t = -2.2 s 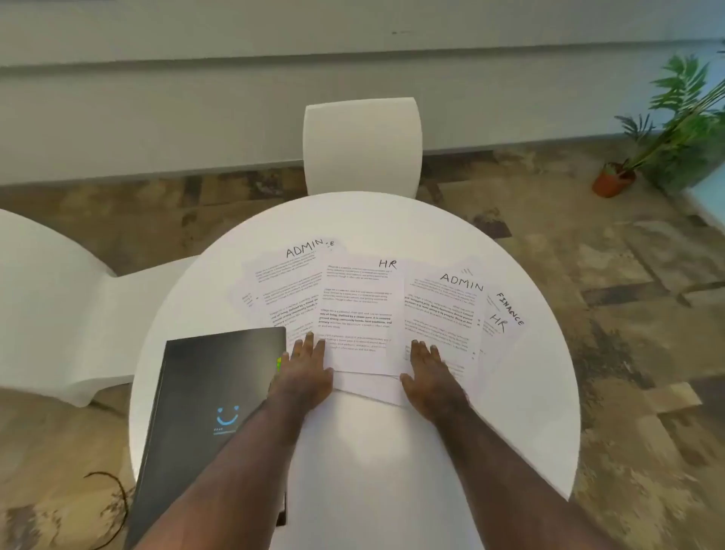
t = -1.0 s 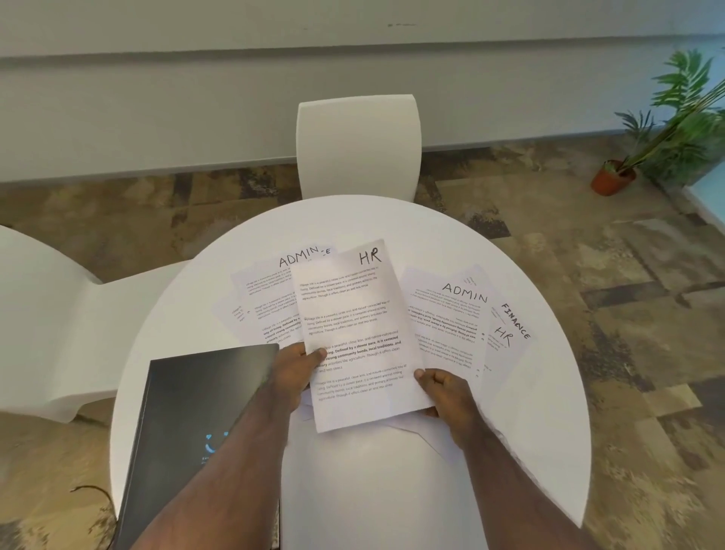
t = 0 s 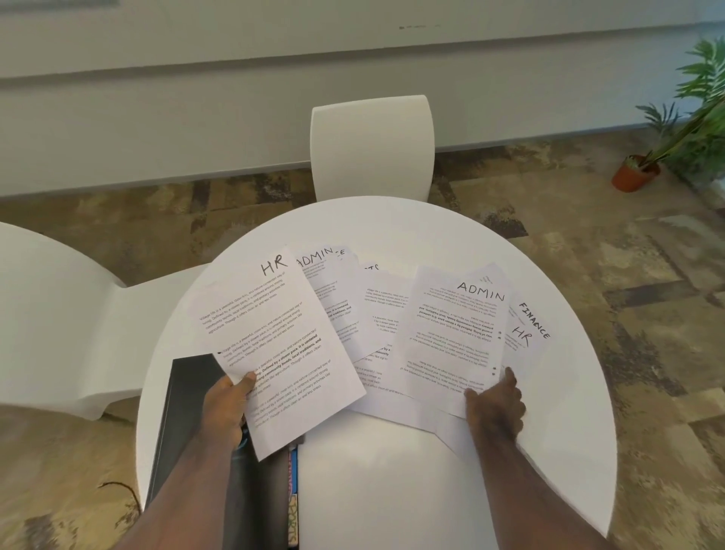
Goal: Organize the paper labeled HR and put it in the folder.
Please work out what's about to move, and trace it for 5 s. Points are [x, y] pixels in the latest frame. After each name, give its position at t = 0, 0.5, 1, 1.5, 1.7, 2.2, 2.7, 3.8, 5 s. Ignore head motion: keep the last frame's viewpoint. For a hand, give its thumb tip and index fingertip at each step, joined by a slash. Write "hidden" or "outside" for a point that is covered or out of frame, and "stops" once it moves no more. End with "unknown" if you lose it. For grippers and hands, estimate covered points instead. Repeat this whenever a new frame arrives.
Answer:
HR sheet with large label: [275, 349] [300, 353] [329, 349] [336, 350] [336, 348] [341, 349] [341, 349] [351, 348] [410, 359]
ADMIN sheet with upside-down print: [449, 342] [472, 388] [484, 466] [495, 455] stops
second HR sheet: [513, 349] [513, 349] [513, 349] [513, 349] [497, 326] [504, 325] [510, 328] [700, 238] [448, 372]
left hand: [254, 376]/[256, 372] [276, 374]/[278, 371] [297, 369]/[299, 366] [302, 365]/[303, 360] [302, 363]/[302, 357] [308, 365]/[310, 359] [307, 363]/[308, 358] [313, 358]/[313, 358] [363, 350]/[369, 342]
right hand: [468, 391]/[507, 375] [511, 447]/[510, 444] [550, 486]/[560, 482] [501, 370]/[532, 334] [501, 376]/[532, 332] [503, 375]/[538, 330] [512, 369]/[537, 332] outside/[703, 262] [449, 307]/[467, 289]

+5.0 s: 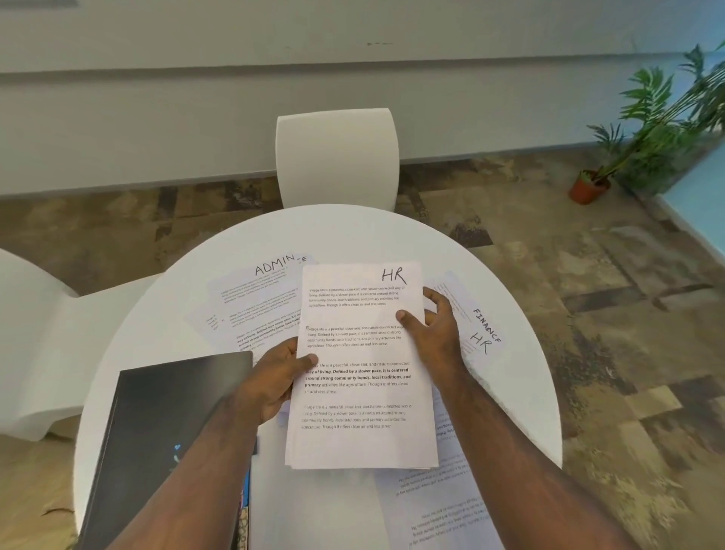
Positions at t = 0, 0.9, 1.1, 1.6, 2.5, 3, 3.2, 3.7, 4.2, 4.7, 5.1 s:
HR sheet with large label: [361, 363] [326, 330] [326, 328] [327, 324] [340, 294] [320, 329] [311, 342] [232, 341] [185, 329] [171, 328] [180, 325]
third HR sheet: [471, 344] [471, 344] [436, 314] [437, 310] [489, 226] [393, 306] [374, 306] [294, 313] [251, 300] [237, 295] [246, 292]
ADMIN sheet: [371, 341] [371, 341] [371, 341] [371, 341] hidden hidden hidden [355, 347] [346, 348] [346, 349] [361, 355]
left hand: [316, 356]/[323, 348] [281, 338]/[286, 320] [281, 335]/[285, 317] [283, 331]/[285, 313] [291, 297]/[299, 282] [273, 318]/[282, 309] [266, 328]/[276, 317] [192, 341]/[195, 327] [149, 339]/[150, 324] [134, 339]/[136, 327] [145, 333]/[147, 320]
right hand: [401, 311]/[419, 293] [460, 377]/[487, 331] [460, 376]/[491, 332] [478, 352]/[491, 329] [552, 202]/[554, 191] [392, 268]/[391, 257] [382, 265]/[372, 267] [365, 369]/[408, 340] [354, 359]/[408, 333] [377, 359]/[416, 338] [406, 357]/[411, 360]

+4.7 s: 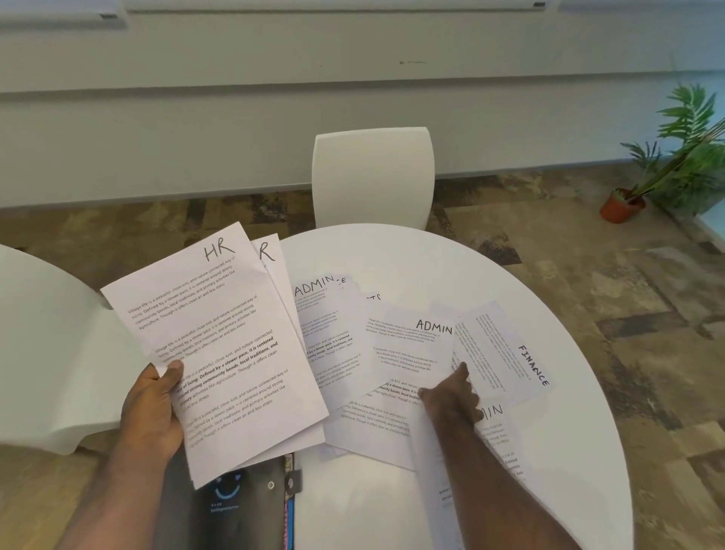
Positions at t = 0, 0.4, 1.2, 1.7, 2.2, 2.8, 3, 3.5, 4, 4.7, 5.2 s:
HR sheet with large label: [217, 354] [227, 351] [244, 346] [241, 347] [243, 344] [247, 342] [240, 341] [214, 341] [200, 335] [199, 335] [213, 335]
ADMIN sheet with upside-down print: [498, 454] [498, 454] [498, 454] [498, 454] [498, 454] [498, 454] [498, 454] [498, 454] [588, 477] [597, 510] [597, 510]
third HR sheet: [289, 323] [299, 321] [316, 320] [314, 321] [314, 317] [319, 316] [312, 314] [289, 311] [275, 303] [267, 302] [290, 303]
ADMIN sheet: [393, 380] [410, 388] [424, 383] [468, 342] [425, 327] [376, 403] stops
ADMIN sheet with small label: hidden hidden hidden [396, 426] [396, 426] [396, 426] [440, 376] [448, 391] [464, 427] [482, 416] [482, 416]
left hand: [182, 365]/[184, 352] [193, 359]/[195, 346] [210, 355]/[211, 339] [208, 357]/[209, 341] [208, 353]/[209, 338] [213, 350]/[214, 334] [204, 349]/[207, 333] [182, 353]/[185, 338] [171, 350]/[171, 339] [160, 355]/[168, 340] [185, 351]/[189, 338]
right hand: [423, 391]/[465, 370] [456, 391]/[462, 394] [473, 380]/[477, 386] [509, 364]/[508, 356] [464, 350]/[462, 346] [442, 374]/[458, 359] [427, 380]/[462, 359] [463, 378]/[471, 372] [478, 395]/[508, 380] [394, 411]/[443, 384] [393, 386]/[434, 351]

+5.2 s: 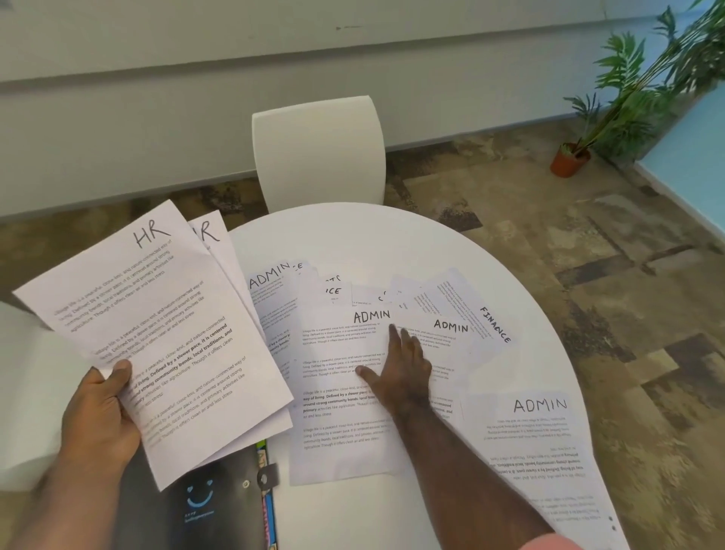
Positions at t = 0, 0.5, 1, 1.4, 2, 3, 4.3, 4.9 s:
HR sheet with large label: [159, 342] [152, 351] [165, 337] [181, 326] [174, 337] [138, 348] [97, 356] [97, 368]
third HR sheet: [244, 297] [239, 305] [251, 294] [263, 284] [255, 292] [225, 297] [189, 300] [189, 306]
ADMIN sheet: [346, 388] [352, 395] [404, 368] [554, 328] [447, 433] [400, 424] stops
ADMIN sheet: [275, 323] [275, 323] [275, 323] [275, 323] [275, 323] [275, 323] [393, 287] [414, 339]
FINANCE sheet: hidden hidden hidden hidden hidden hidden [330, 306] [357, 283]
left hand: [128, 364]/[131, 350] [120, 370]/[121, 354] [137, 357]/[139, 340] [154, 352]/[154, 337] [147, 362]/[148, 346] [98, 370]/[102, 353] [62, 383]/[66, 362] [60, 396]/[62, 375]
right hand: [359, 365]/[398, 324] [371, 354]/[397, 314] [459, 339]/[453, 332] [579, 342]/[575, 338] [488, 399]/[503, 395] [311, 364]/[340, 323] [430, 316]/[434, 319] [456, 360]/[456, 370]

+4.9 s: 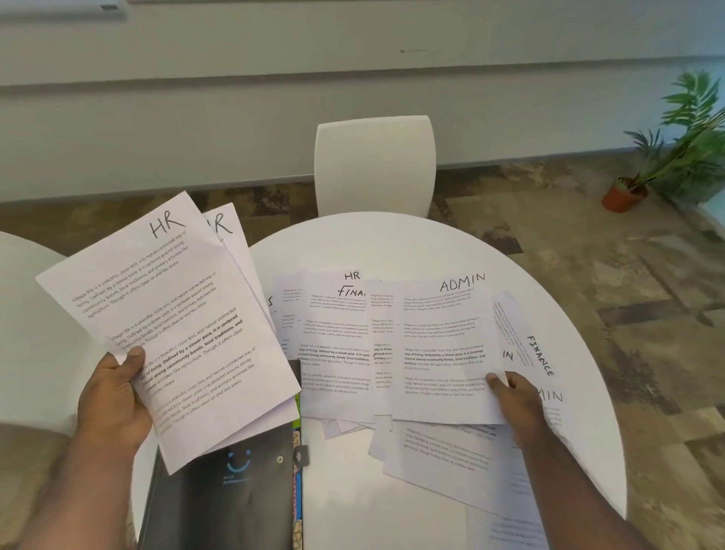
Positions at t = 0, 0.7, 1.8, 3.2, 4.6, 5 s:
HR sheet with large label: [172, 331] [198, 323] [201, 315] [355, 395] [441, 414] [465, 435]
third HR sheet: [252, 289] [269, 290] [274, 282] [434, 359] hidden hidden
ADMIN sheet: [447, 352] [449, 320] stops
HR sheet with small label: [338, 279] [338, 279] [311, 252] [455, 398] hidden hidden
left hand: [142, 350]/[145, 333] [161, 328]/[165, 316] [162, 318]/[166, 302] [301, 376]/[307, 368] [390, 424]/[385, 389] [287, 482]/[252, 450]
right hand: [491, 376]/[490, 386] [358, 310]/[364, 288] [351, 222]/[348, 222] [445, 309]/[415, 324] [468, 424]/[481, 414] [498, 426]/[500, 412]

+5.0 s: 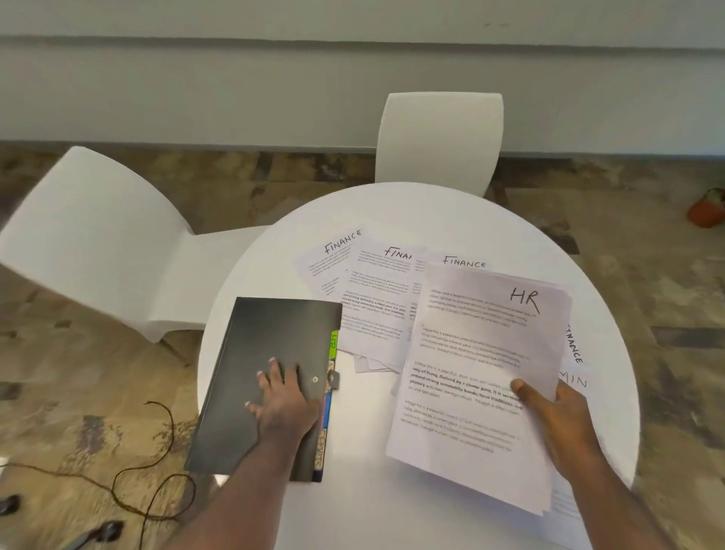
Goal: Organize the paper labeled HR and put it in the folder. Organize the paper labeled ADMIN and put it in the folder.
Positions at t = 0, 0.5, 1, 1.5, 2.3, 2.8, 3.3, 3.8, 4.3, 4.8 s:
HR sheet with large label: [481, 386] [462, 401] [446, 404] [363, 369] [309, 383] [296, 371] [287, 376] hidden hidden hidden
black folder with smiley logo: [270, 386] [270, 386] [267, 384] [256, 380] [250, 376] [250, 374] [260, 369] [274, 379] [280, 376] [280, 376]
left hand: [318, 398]/[293, 368] [326, 394]/[295, 366] [315, 385]/[314, 359] [282, 378]/[292, 358] [282, 371]/[285, 340] [282, 366]/[278, 334] [286, 365]/[278, 329] [326, 391]/[338, 365] [434, 393]/[433, 365] [436, 385]/[435, 358]
right hand: [514, 383]/[518, 372] [495, 398]/[499, 388] [478, 399]/[483, 388] [398, 359]/[397, 347] [313, 356]/[318, 345] [291, 369]/[288, 356] [281, 359]/[288, 360] [500, 396]/[501, 377] [508, 396]/[526, 383] [521, 384]/[521, 378]

